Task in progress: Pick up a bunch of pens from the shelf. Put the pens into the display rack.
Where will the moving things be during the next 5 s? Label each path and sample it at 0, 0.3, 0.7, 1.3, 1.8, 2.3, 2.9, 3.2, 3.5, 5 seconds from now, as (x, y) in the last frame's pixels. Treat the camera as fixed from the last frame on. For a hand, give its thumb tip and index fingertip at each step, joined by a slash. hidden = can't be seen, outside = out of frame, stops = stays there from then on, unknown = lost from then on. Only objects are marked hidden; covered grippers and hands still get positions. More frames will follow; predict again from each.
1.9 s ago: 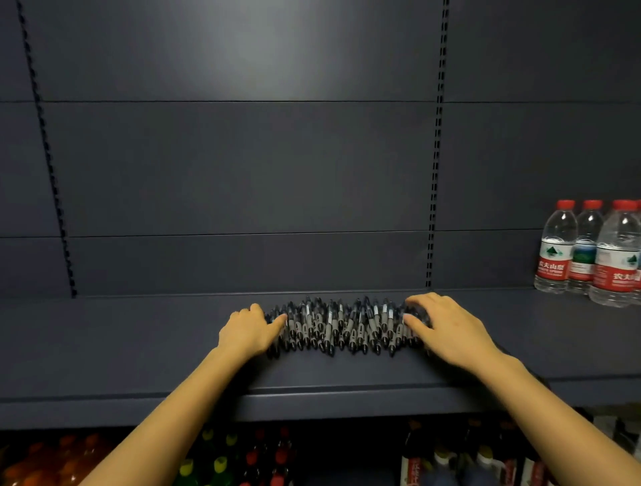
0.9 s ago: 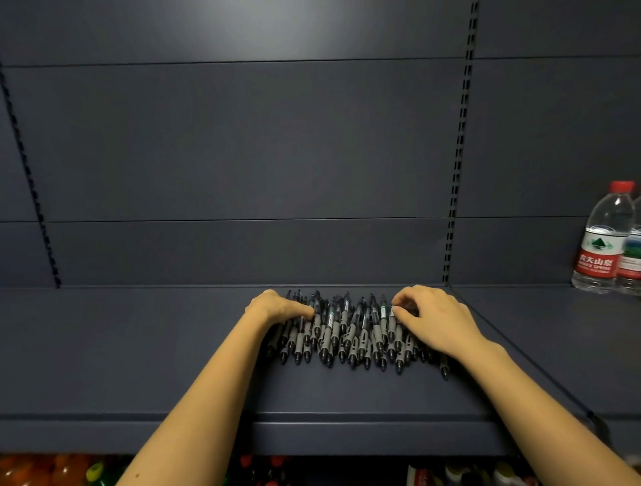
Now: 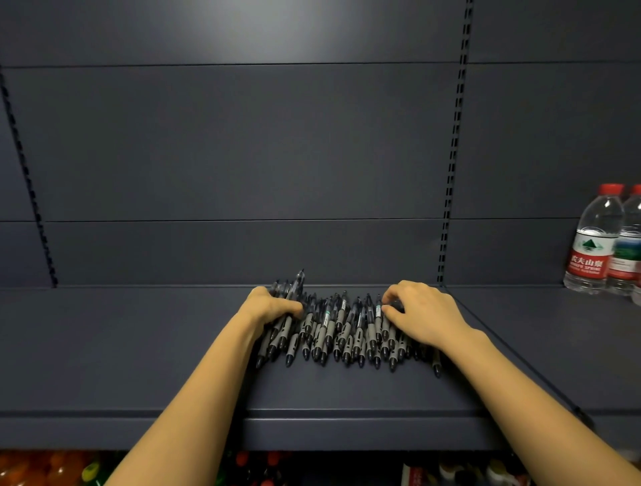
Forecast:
bunch of black and grey pens: (281, 319) (275, 307) (245, 296) (63, 288) outside outside outside outside outside outside
left hand: (300, 313)/(282, 307) (292, 301)/(286, 299) (267, 287)/(257, 275) (93, 285)/(80, 270) outside outside outside outside outside outside
right hand: (381, 296)/(380, 294) (380, 294)/(379, 290) (353, 291)/(355, 283) (193, 296)/(207, 282) (11, 292)/(33, 278) outside outside outside outside outside

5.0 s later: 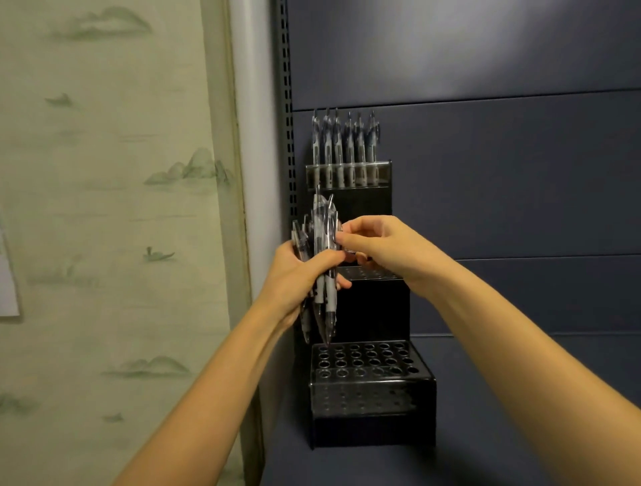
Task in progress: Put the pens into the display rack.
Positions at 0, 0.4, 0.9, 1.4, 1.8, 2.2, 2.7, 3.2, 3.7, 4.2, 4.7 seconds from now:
bunch of black and grey pens: (317, 267) (321, 242) (298, 189) (298, 187) (297, 187) (300, 183) (299, 185) (305, 188) (313, 181) (304, 168) (291, 169)
black and grey pen: hidden (354, 219) (372, 124) (363, 103) (357, 138) (353, 138) (352, 149) hidden hidden hidden hidden
black and grey pen: hidden hidden hidden hidden hidden hidden hidden (318, 186) (333, 163) (371, 89) (369, 122)
black and grey pen: hidden hidden hidden hidden hidden hidden hidden hidden hidden (319, 150) (306, 145)
left hand: (342, 252)/(347, 240) (344, 220)/(342, 224) (319, 176)/(313, 173) (319, 172)/(315, 172) (320, 171)/(315, 172) (324, 170)/(318, 170) (322, 170)/(317, 171) (329, 171)/(326, 164) (344, 156)/(340, 153) (328, 138)/(323, 144) (313, 140)/(310, 144)
right hand: (331, 234)/(332, 241) (356, 193)/(364, 198) (381, 94)/(390, 93) (367, 70)/(375, 70) (353, 107)/(363, 107) (349, 108)/(360, 104) (347, 123)/(357, 119) (316, 148)/(315, 161) (336, 133)/(334, 148) (381, 77)/(374, 85) (369, 105)/(375, 113)

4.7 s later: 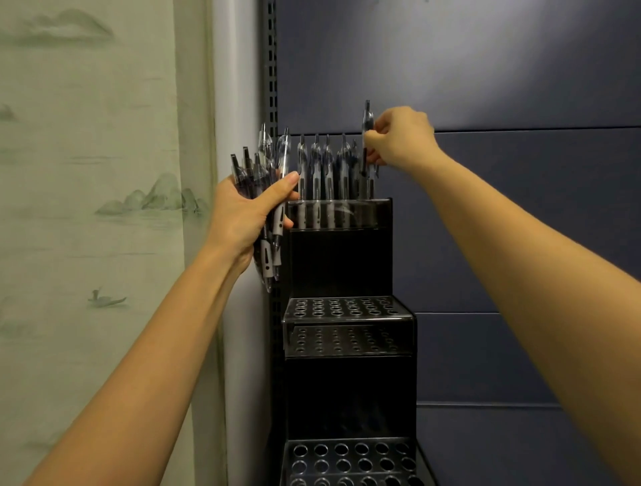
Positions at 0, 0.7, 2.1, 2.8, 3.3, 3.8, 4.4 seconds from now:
bunch of black and grey pens: (265, 208) (273, 213) (258, 210) (261, 212) (256, 221) (251, 264) (255, 280)
black and grey pen: (282, 182) (288, 189) (374, 131) (374, 173) (367, 187) stops
left hand: (295, 173)/(290, 178) (302, 179)/(298, 181) (293, 174)/(284, 180) (297, 176)/(289, 183) (293, 184)/(286, 192) (288, 227)/(287, 221) (292, 250)/(285, 241)
right hand: (367, 132)/(373, 142) (318, 139)/(315, 160) (363, 108)/(375, 105) (363, 155)/(375, 155) (368, 143)/(383, 135) (267, 192)/(266, 209) (258, 197)/(264, 208)

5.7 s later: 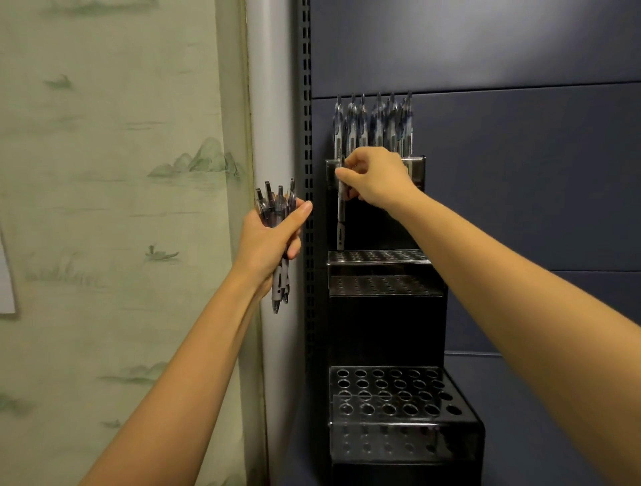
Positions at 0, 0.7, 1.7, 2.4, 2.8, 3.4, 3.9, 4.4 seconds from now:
bunch of black and grey pens: (278, 245) (282, 248) (285, 247) (285, 249) (291, 250) (294, 252) (301, 253) (301, 249)
black and grey pen: (342, 202) (336, 229) (339, 233) stops
black and grey pen: hidden hidden (299, 216) (361, 192) (356, 208) (352, 231) stops
left hand: (308, 202)/(307, 207) (310, 206)/(310, 211) (315, 204)/(316, 207) (318, 206)/(313, 214) (323, 207)/(319, 214) (328, 209)/(322, 218) (328, 212)/(329, 218) (338, 201)/(328, 218)
right hand: (333, 167)/(338, 170) (325, 204)/(336, 198) (298, 173)/(297, 180) (361, 142)/(360, 146) (352, 165)/(352, 166) (349, 188)/(355, 183) (301, 205)/(307, 205) (337, 122)/(339, 128)

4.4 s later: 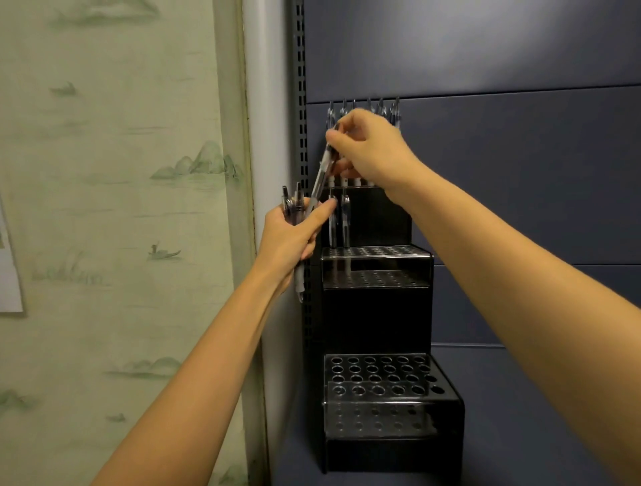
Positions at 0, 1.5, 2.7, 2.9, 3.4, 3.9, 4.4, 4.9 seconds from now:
black and grey pen: (324, 172) (358, 228) stops
grey pen with green accents: hidden hidden (360, 146) (384, 162) (374, 213) (373, 217) (373, 221) (373, 230)
left hand: (331, 200)/(321, 215) (329, 200)/(325, 210) (331, 203)/(326, 213) (324, 200)/(320, 210) (329, 201)/(326, 212) (331, 201)/(327, 212) (333, 201)/(329, 213) (339, 204)/(335, 214)
right hand: (329, 127)/(331, 132) (350, 191)/(359, 185) (377, 97)/(375, 100) (389, 121)/(388, 121) (370, 187)/(371, 184) (368, 188)/(373, 186) (371, 192)/(374, 182) (363, 176)/(364, 175)

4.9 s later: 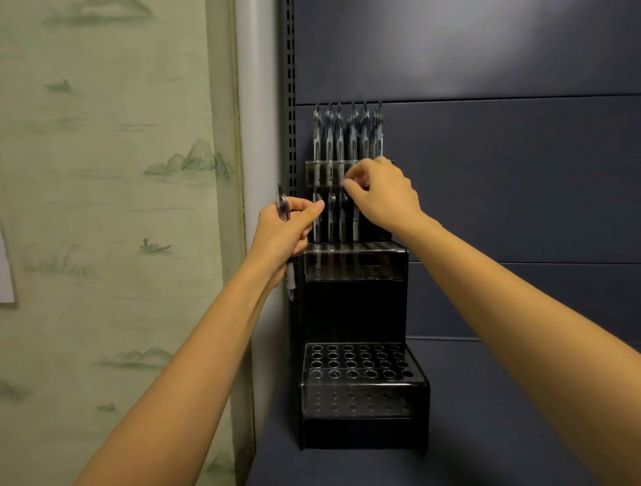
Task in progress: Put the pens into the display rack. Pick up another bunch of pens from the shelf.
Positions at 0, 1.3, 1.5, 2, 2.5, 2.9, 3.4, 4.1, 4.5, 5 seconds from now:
black and grey pen: (286, 243) (372, 189) (371, 202) (370, 221) (368, 225) (371, 230) (371, 230) hidden hidden hidden
left hand: (321, 201)/(317, 211) (323, 222)/(304, 226) (323, 221)/(306, 225) (326, 221)/(310, 224) (325, 225)/(310, 229) (377, 218)/(362, 222) outside unknown
right hand: (345, 176)/(346, 175) (370, 156)/(373, 145) (368, 168)/(371, 160) (364, 192)/(372, 181) (362, 202)/(368, 191) (425, 224)/(428, 200) outside unknown

